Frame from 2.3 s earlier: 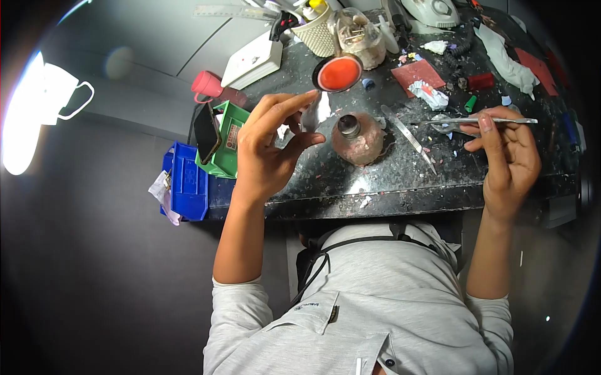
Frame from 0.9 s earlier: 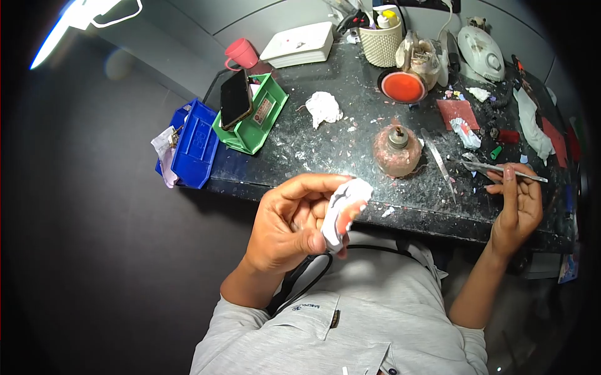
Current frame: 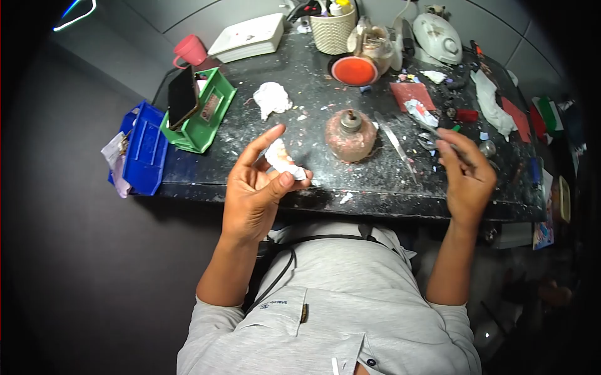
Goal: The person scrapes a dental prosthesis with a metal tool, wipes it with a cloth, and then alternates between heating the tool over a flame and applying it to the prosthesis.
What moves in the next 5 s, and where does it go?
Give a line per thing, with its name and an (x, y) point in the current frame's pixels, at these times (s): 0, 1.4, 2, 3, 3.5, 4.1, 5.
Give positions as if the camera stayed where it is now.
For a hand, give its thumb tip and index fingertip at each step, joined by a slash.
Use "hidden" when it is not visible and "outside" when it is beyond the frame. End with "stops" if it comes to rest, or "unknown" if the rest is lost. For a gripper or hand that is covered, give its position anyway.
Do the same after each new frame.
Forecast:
white dental cast with pink wax and teeth: (285, 161) (302, 200) (311, 213) (309, 209) (311, 209) (319, 212) (307, 209)
metal wax carving tool: (449, 145) (453, 156) (374, 236) (353, 269) (352, 269) (378, 230) (354, 269)
left hand: (292, 174)/(281, 129) (299, 218)/(286, 178) (305, 225)/(302, 179) (319, 229)/(295, 201) (319, 231)/(296, 205) (310, 223)/(312, 177) (318, 225)/(297, 198)
right hand: (445, 146)/(446, 133) (444, 158)/(444, 154) (346, 218)/(342, 203) (321, 240)/(315, 218) (323, 237)/(316, 220) (344, 217)/(343, 203) (324, 232)/(318, 218)

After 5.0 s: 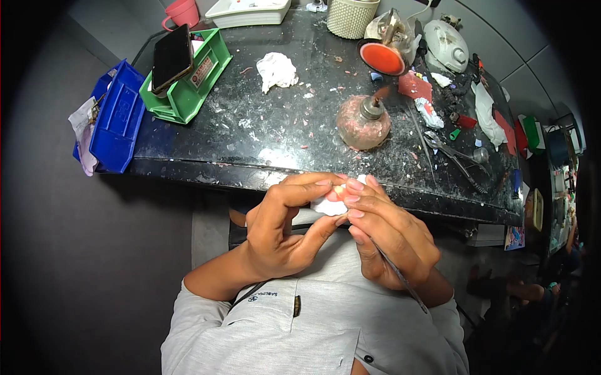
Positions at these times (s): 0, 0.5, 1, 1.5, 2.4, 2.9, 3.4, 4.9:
white dental cast with pink wax and teeth: (335, 199) (335, 199) (334, 199) (336, 201) (337, 215) (338, 214) (338, 213) (336, 198)
metal wax carving tool: (392, 265) (396, 262) (399, 257) (407, 249) (416, 231) (418, 222) (416, 222) (405, 256)
left hand: (339, 217)/(326, 186) (333, 217)/(327, 187) (335, 217)/(328, 182) (335, 224)/(330, 179) (327, 214)/(344, 170) (329, 213)/(345, 170) (328, 214)/(345, 172) (329, 214)/(331, 161)
right hand: (352, 226)/(355, 210) (354, 227)/(358, 210) (358, 225)/(361, 210) (365, 221)/(368, 209) (370, 221)/(368, 208) (374, 219)/(370, 205) (372, 218)/(368, 207) (365, 224)/(365, 210)

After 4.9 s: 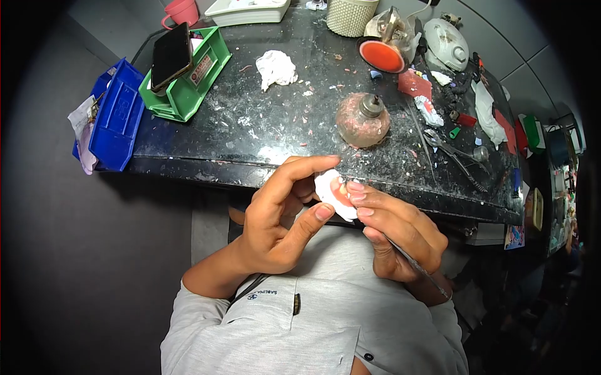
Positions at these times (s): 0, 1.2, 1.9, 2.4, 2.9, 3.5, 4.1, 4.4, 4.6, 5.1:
white dental cast with pink wax and teeth: (335, 196) (332, 216) (341, 193) (338, 194) (340, 192) (341, 196) (334, 215) stops
metal wax carving tool: (404, 254) (415, 237) (466, 205) (406, 249) (409, 248) (433, 225) (402, 241) (400, 245) (404, 240) (406, 241)
left hand: (328, 211)/(330, 158) (318, 203)/(346, 176) (330, 212)/(332, 164) (334, 218)/(324, 182) (334, 217)/(324, 184) (326, 205)/(330, 159) (319, 202)/(343, 173) stops
right hand: (364, 222)/(364, 208) (373, 226)/(369, 214) (444, 215)/(430, 189) (367, 221)/(370, 204) (369, 223)/(371, 208) (413, 220)/(416, 188) (364, 223)/(364, 209) stops

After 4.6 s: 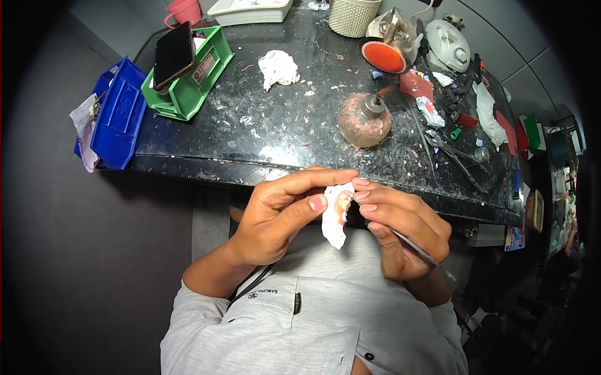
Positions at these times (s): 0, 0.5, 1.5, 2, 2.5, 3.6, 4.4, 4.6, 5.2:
white dental cast with pink wax and teeth: (337, 215) (338, 214) (338, 212) (339, 211) (340, 210) (348, 77) (362, 99) (337, 120) (327, 120)
metal wax carving tool: (405, 239) (407, 240) (408, 237) (411, 236) (413, 232) (493, 185) (489, 184) stops
left hand: (322, 198)/(344, 170) (324, 202)/(347, 173) (326, 203)/(349, 173) (324, 201)/(347, 173) (328, 202)/(350, 172) (345, 96)/(341, 58) (361, 102)/(345, 58) (329, 116)/(319, 80) (317, 119)/(306, 78)
right hand: (367, 222)/(366, 208) (368, 220)/(366, 208) (370, 216)/(366, 206) (370, 219)/(367, 208) (372, 214)/(368, 205) (491, 178)/(478, 170) (484, 175)/(471, 171) (484, 174)/(471, 170) (479, 172)/(467, 169)

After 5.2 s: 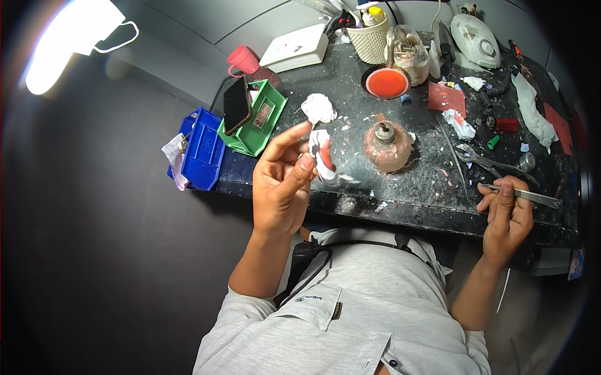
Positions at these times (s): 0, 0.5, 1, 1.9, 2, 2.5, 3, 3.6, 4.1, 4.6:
white dental cast with pink wax and teeth: (323, 156) (323, 143) (322, 155) (363, 215) (364, 222) (361, 227) (361, 213) (364, 220) (365, 220) (359, 189)
metal wax carving tool: (519, 193) (519, 193) (516, 193) (436, 245) (404, 242) (391, 249) (441, 229) (395, 240) (400, 241) (491, 194)
left hand: (308, 158)/(306, 126) (308, 146)/(310, 114) (303, 162)/(309, 127) (365, 243)/(363, 179) (365, 253)/(368, 189) (358, 258)/(369, 197) (365, 245)/(366, 180) (363, 247)/(371, 189) (363, 245)/(375, 191) (331, 174)/(373, 184)
right hand: (507, 182)/(496, 181) (505, 184)/(496, 183) (503, 182)/(494, 182) (431, 236)/(431, 217) (409, 247)/(409, 228) (395, 249)/(391, 238) (452, 227)/(445, 204) (398, 239)/(396, 221) (398, 235)/(394, 220) (494, 182)/(487, 162)

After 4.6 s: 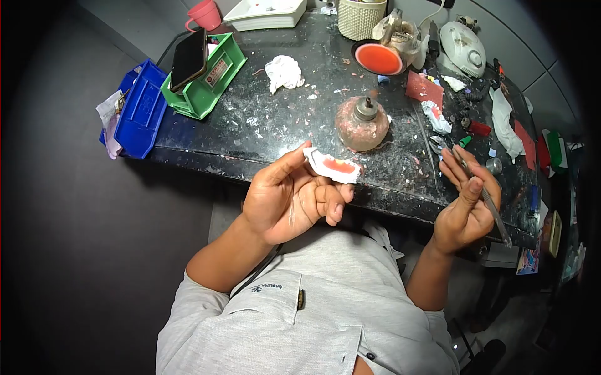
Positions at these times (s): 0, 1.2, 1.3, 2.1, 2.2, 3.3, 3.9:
white dental cast with pink wax and teeth: (332, 166) (282, 163) (271, 162) (310, 186) (314, 188) (335, 208) (405, 184)
metal wax carving tool: (481, 192) (417, 170) (410, 163) (396, 160) (396, 160) (396, 160) hidden
left hand: (299, 146)/(351, 162) (282, 172)/(312, 132) (274, 174)/(305, 129) (323, 210)/(302, 162) (323, 214)/(299, 167) (327, 228)/(312, 216) (319, 219)/(307, 201)
right hand: (481, 181)/(474, 160) (414, 166)/(416, 188) (407, 164)/(411, 186) (317, 211)/(330, 168) (328, 206)/(341, 169) (361, 191)/(346, 184) (432, 175)/(425, 170)

